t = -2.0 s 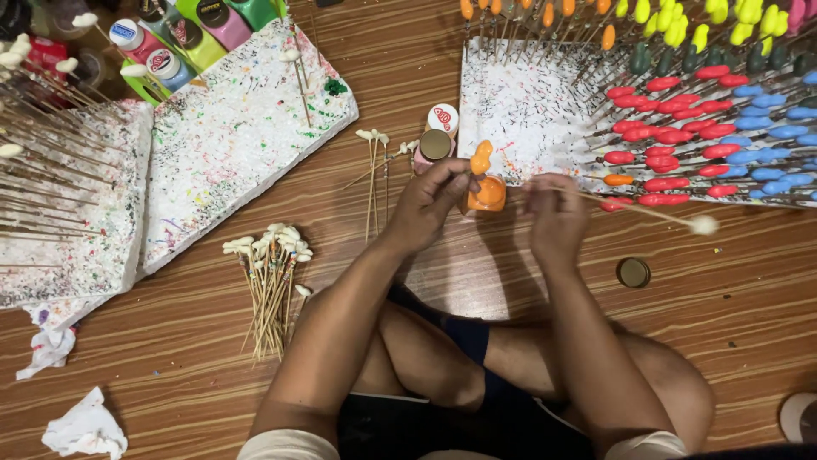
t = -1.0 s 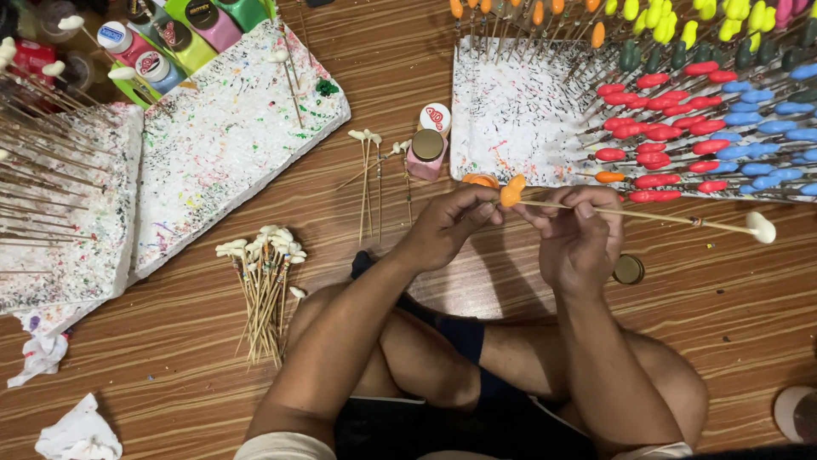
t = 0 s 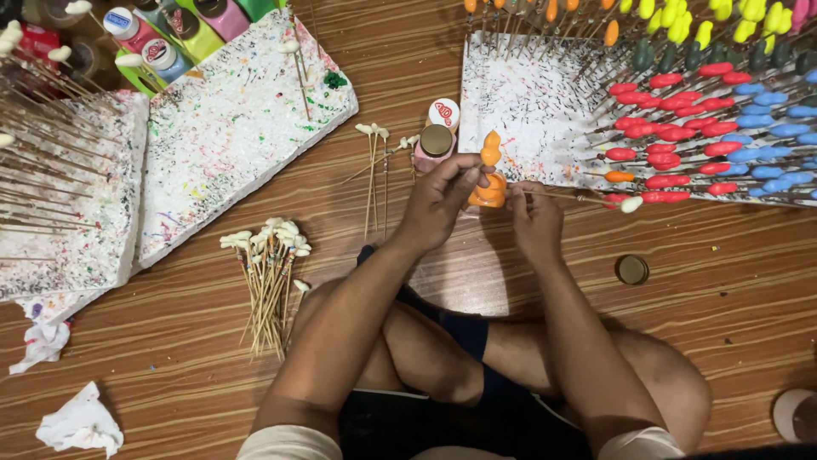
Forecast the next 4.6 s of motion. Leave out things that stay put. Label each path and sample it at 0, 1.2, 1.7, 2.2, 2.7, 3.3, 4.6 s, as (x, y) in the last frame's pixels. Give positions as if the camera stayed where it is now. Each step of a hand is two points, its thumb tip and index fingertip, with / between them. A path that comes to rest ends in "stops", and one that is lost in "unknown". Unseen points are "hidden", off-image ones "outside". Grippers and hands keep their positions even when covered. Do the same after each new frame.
orange-painted figure on a stick: (490, 149) (528, 179) (530, 181) (523, 176) (483, 145) (505, 172) (526, 192)
wooden skewer with a white tip: (571, 197) (653, 206) (658, 204) (663, 207) (577, 195) (629, 194) (658, 214)
left hand: (476, 171)/(489, 166) (510, 199)/(525, 197) (513, 200)/(529, 199) (503, 195)/(518, 193) (468, 168)/(484, 163) (488, 186)/(504, 179) (505, 203)/(521, 201)
right hand: (518, 191)/(510, 190) (612, 194)/(595, 192) (615, 191)/(599, 189) (607, 177)/(596, 176) (523, 191)/(515, 188) (590, 175)/(579, 174) (616, 190)/(599, 186)

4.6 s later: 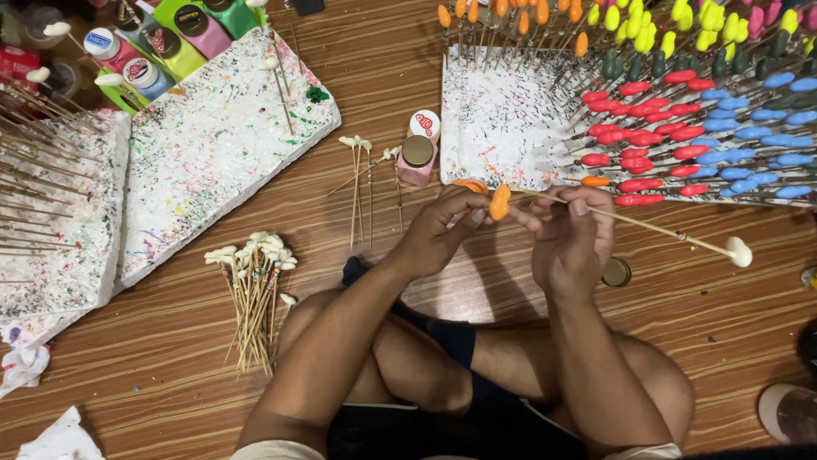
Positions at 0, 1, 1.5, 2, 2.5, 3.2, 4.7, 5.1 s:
orange-painted figure on a stick: (499, 202) (463, 168) (495, 204) (499, 206) (501, 209) (505, 209) (433, 137) (440, 138)
wooden skewer with a white tip: (625, 220) (558, 200) (611, 216) (613, 216) (617, 215) (656, 232) (546, 179) (541, 177)
left hand: (479, 213)/(495, 211) (453, 188)/(467, 182) (486, 221)/(502, 218) (488, 223)/(504, 219) (488, 224)/(502, 222) (489, 225)/(501, 225) (439, 183)/(444, 155) (436, 178)/(442, 150)
right hand: (585, 198)/(569, 194) (505, 196)/(496, 195) (582, 207)/(569, 201) (580, 206)/(568, 200) (589, 203)/(576, 197) (595, 208)/(579, 202) (517, 180)/(526, 191) (520, 181)/(524, 193)

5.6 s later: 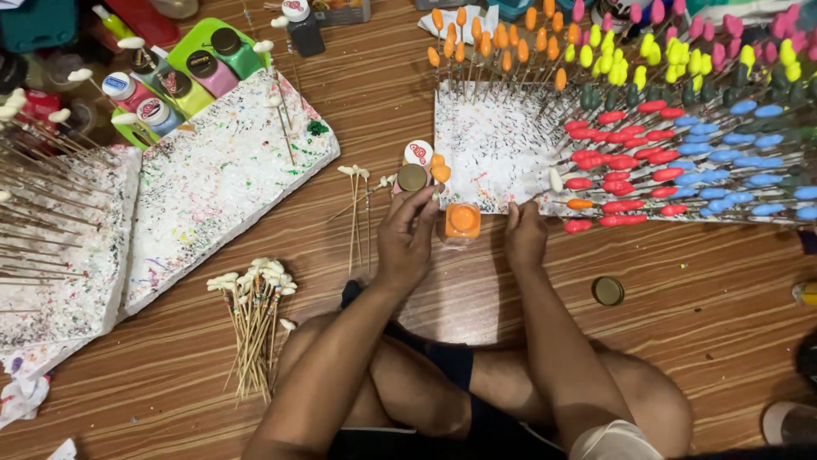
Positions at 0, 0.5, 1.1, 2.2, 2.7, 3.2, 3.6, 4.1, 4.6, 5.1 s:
orange-painted figure on a stick: (439, 170) (430, 179) (481, 102) (534, 68) (540, 70) (539, 75) (540, 77) (538, 72) (554, 72) (554, 72)
wooden skewer with a white tip: (534, 198) (528, 186) (532, 190) (544, 158) (537, 158) (537, 157) (533, 157) (533, 158) (531, 158) (519, 172)
left hand: (437, 206)/(438, 186) (433, 204)/(430, 188) (481, 137)/(476, 125) (524, 99)/(528, 96) (528, 101)/(533, 97) (527, 106)/(532, 103) (528, 107)/(531, 104) (529, 104)/(528, 98) (529, 108)/(530, 94) (477, 167)/(477, 148)
right hand: (512, 203)/(519, 214) (506, 227)/(521, 222) (493, 208)/(532, 187) (530, 163)/(525, 154) (521, 161)/(515, 152) (522, 160)/(516, 151) (518, 161)/(514, 152) (518, 162)/(515, 152) (516, 162)/(513, 153) (508, 184)/(503, 173)

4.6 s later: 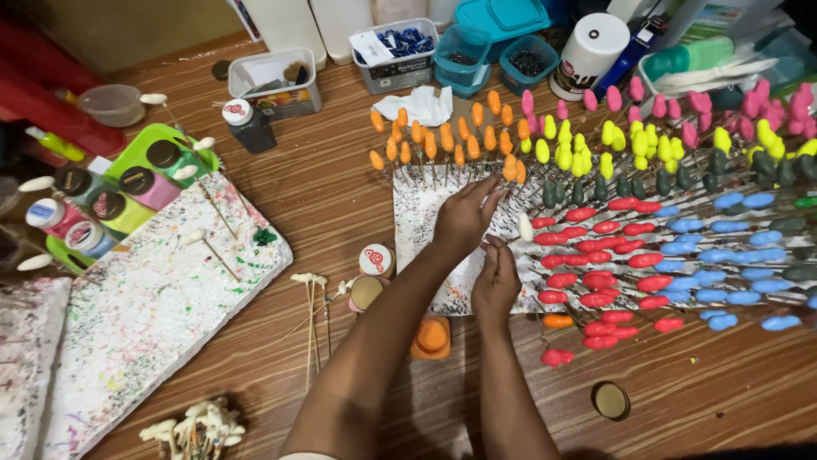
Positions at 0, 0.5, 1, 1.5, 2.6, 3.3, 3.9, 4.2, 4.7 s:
wooden skewer with a white tip: (508, 243) (496, 264) (527, 328) (508, 327) (541, 299) (596, 328) (615, 332) (573, 324) (581, 314)
left hand: (498, 195)/(498, 180) (443, 280)/(442, 256) (431, 388)/(438, 361) (454, 371)/(461, 348) (459, 345)/(468, 328) (484, 380)/(486, 372) (487, 385)/(464, 350) (480, 370)/(473, 355) (483, 380)/(487, 373)
right hand: (493, 248)/(488, 237) (486, 278)/(479, 265) (520, 346)/(508, 328) (502, 358)/(488, 341) (505, 332)/(488, 314) (533, 339)/(531, 339) (576, 343)/(560, 334) (533, 344)/(524, 341) (545, 335)/(534, 332)

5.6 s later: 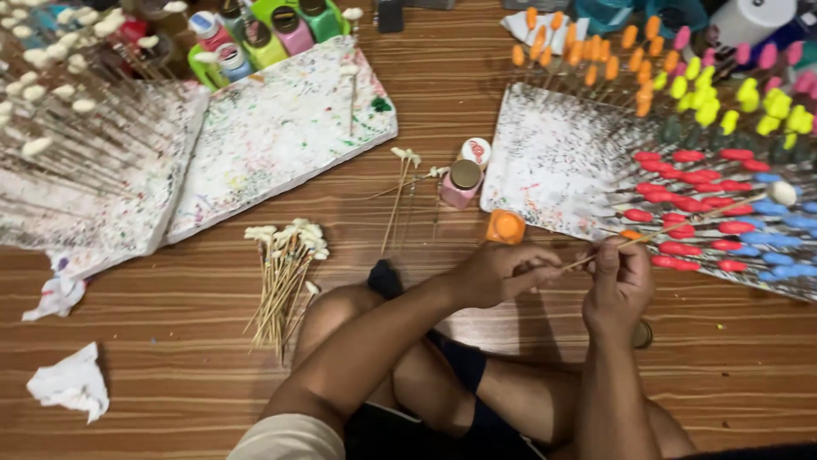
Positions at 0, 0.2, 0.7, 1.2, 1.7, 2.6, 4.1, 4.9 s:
wooden skewer with a white tip: (673, 229) (645, 234) (610, 222) (592, 223) (587, 232) (583, 238) (626, 239) (707, 238)
beaded wooden skewer with a white tip: (396, 204) (396, 204) (396, 204) (396, 204) (396, 204) (421, 199) (443, 183) (552, 244)
left hand: (545, 277)/(561, 265) (536, 274)/(541, 273) (390, 170)/(385, 174) (408, 164)/(396, 171) (412, 172)/(409, 168) (420, 168)/(406, 165) (435, 125)/(446, 119) (532, 209)/(552, 199)
right hand: (615, 249)/(605, 247) (618, 241)/(611, 229) (626, 212)/(612, 215) (601, 213)/(588, 213) (599, 218)/(585, 216) (593, 223)/(578, 220) (639, 235)/(638, 216) (707, 234)/(731, 231)

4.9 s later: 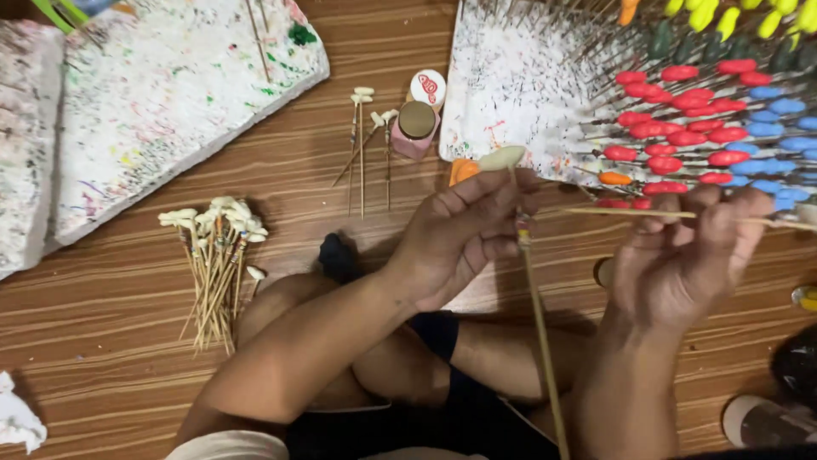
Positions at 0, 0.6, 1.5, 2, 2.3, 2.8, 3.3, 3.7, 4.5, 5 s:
wooden skewer with a white tip: (715, 217) (674, 225) (665, 227) (658, 226) (650, 229) (654, 231) (653, 230) (651, 226) (642, 221) (690, 243)
beaded wooden skewer with a white tip: (535, 300) (532, 269) (539, 272) (543, 277) (539, 274) (536, 278) (529, 278) (538, 273) (529, 267) (510, 274)
left hand: (501, 201)/(526, 181) (508, 200)/(539, 186) (513, 209)/(536, 190) (515, 215)/(540, 197) (516, 219)/(538, 202) (508, 213)/(532, 196) (503, 212)/(530, 195) (507, 214)/(528, 197) (497, 202)/(519, 187) (496, 201)/(509, 186)
right hand: (717, 215)/(745, 207) (687, 222)/(670, 215) (708, 240)/(683, 224) (704, 243)/(678, 223) (697, 245)/(670, 223) (675, 232)/(657, 223) (672, 230)/(654, 218) (677, 231)/(662, 221) (652, 222)/(645, 207) (652, 214)/(637, 202)

